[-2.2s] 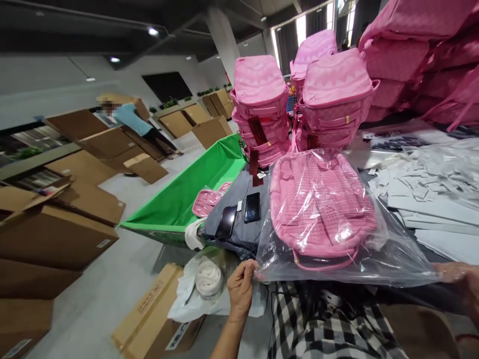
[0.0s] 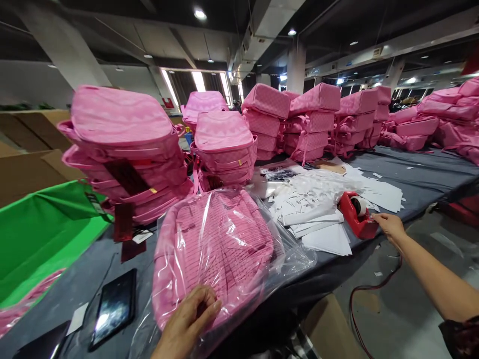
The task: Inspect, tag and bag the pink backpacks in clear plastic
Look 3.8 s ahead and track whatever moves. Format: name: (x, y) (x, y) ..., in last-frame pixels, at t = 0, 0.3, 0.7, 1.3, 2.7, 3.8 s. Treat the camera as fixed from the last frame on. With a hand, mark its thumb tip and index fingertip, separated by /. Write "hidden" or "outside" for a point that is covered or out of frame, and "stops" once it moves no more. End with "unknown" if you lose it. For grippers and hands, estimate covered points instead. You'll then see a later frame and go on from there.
pink backpack in clear plastic bag: (213, 254) (214, 254) (220, 248) (216, 250) (221, 250) (209, 253)
left hand: (222, 296)/(210, 315) (221, 298)/(210, 318) (219, 301)/(211, 312) (221, 302)/(211, 311) (177, 320)/(180, 330) (181, 315)/(184, 323)
right hand: (369, 211)/(372, 218) (377, 222)/(383, 230) (308, 234)/(318, 243) (253, 259)/(262, 243) unknown

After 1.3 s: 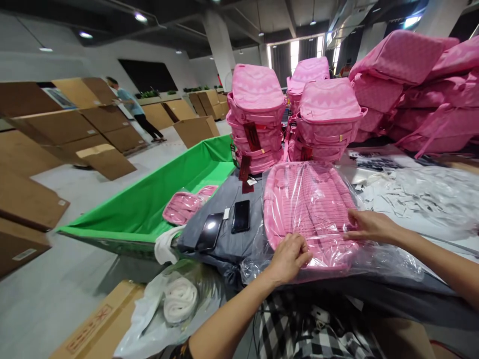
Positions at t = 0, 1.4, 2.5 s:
left hand: (309, 255)/(304, 257) (283, 248)/(282, 255) (284, 246)/(283, 252)

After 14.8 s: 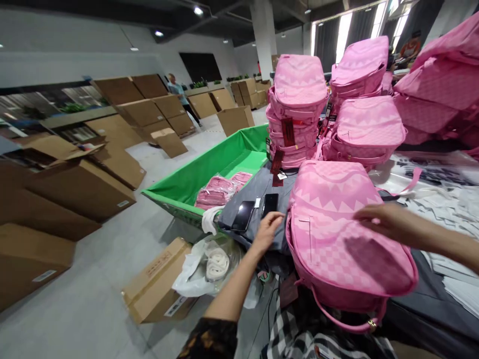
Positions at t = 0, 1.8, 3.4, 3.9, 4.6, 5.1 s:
pink patterned backpack: (346, 231) (343, 212) (339, 217) (344, 219) (343, 217) (349, 229)
left hand: (281, 219)/(284, 221) (368, 267)/(365, 276) (391, 288)/(384, 284) (401, 316)/(389, 292) (381, 303)/(378, 310) (393, 312)/(405, 304)
right hand: (348, 227)/(349, 229) (390, 270)/(376, 260) (389, 279)/(381, 279) unknown

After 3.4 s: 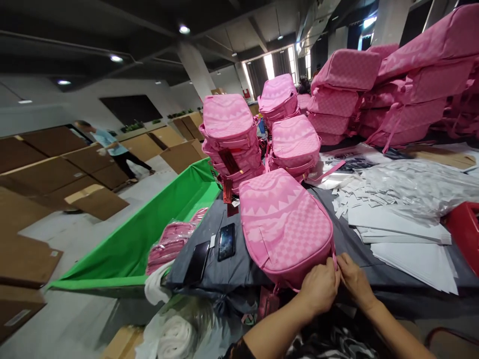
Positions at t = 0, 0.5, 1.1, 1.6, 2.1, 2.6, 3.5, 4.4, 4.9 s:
pink patterned backpack: (286, 224) (289, 226) (287, 225) (289, 235) (270, 223) (276, 227) stops
small translucent sleeve: hidden hidden hidden hidden hidden hidden (419, 261) (374, 307) (367, 344)
left hand: (336, 273)/(333, 271) (348, 295)/(336, 277) (331, 292)/(330, 300) (324, 301)/(329, 288) unknown

